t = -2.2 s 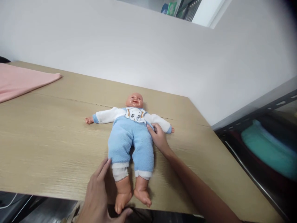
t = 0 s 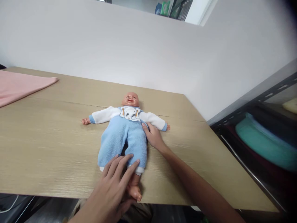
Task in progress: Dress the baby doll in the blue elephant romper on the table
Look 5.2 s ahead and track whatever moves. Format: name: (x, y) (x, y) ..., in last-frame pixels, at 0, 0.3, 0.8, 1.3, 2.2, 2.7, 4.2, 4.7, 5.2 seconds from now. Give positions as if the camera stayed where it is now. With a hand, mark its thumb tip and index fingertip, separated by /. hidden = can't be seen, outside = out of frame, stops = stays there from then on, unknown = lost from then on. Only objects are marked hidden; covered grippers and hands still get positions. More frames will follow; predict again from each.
baby doll in white clothes: (128, 126) (128, 126) (128, 126) (127, 129) (121, 120) (113, 112) (105, 112) hidden hidden
blue elephant romper: (125, 135) (129, 134) (129, 134) (127, 139) (116, 132) (107, 126) (95, 128) hidden hidden
left hand: (128, 190)/(139, 161) (129, 187)/(141, 168) (135, 166)/(139, 145) (147, 127)/(148, 113) (125, 94)/(124, 96) (104, 88)/(113, 91) unknown
right hand: (143, 123)/(144, 129) (142, 124)/(143, 130) (154, 118)/(155, 119) (157, 124)/(161, 115) (130, 125)/(130, 118) (124, 106)/(120, 104) (115, 128)/(118, 127) (123, 124)/(121, 119) (122, 109)/(120, 104)

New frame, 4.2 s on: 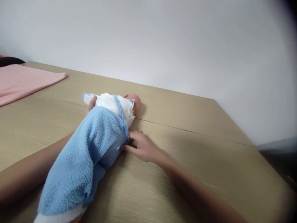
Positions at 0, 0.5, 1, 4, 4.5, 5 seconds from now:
baby doll in white clothes: (109, 121) hidden hidden (137, 148) (137, 146) (137, 145)
blue elephant romper: (88, 155) hidden hidden (129, 185) (128, 178) (128, 177)
right hand: (119, 147)/(124, 145) (132, 140)/(129, 134) (130, 128)/(129, 121) (178, 131)/(165, 134) (161, 130)/(160, 127) unknown

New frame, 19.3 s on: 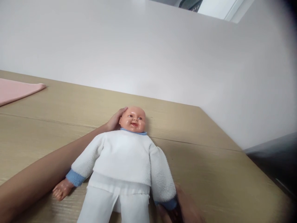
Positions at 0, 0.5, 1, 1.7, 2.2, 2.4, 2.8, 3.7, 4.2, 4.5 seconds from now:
baby doll in white clothes: (124, 166) (124, 167) (124, 167) (118, 172) stops
left hand: (129, 106)/(136, 115) (130, 108)/(136, 115) (130, 108)/(136, 116) (113, 108)/(116, 114) unknown

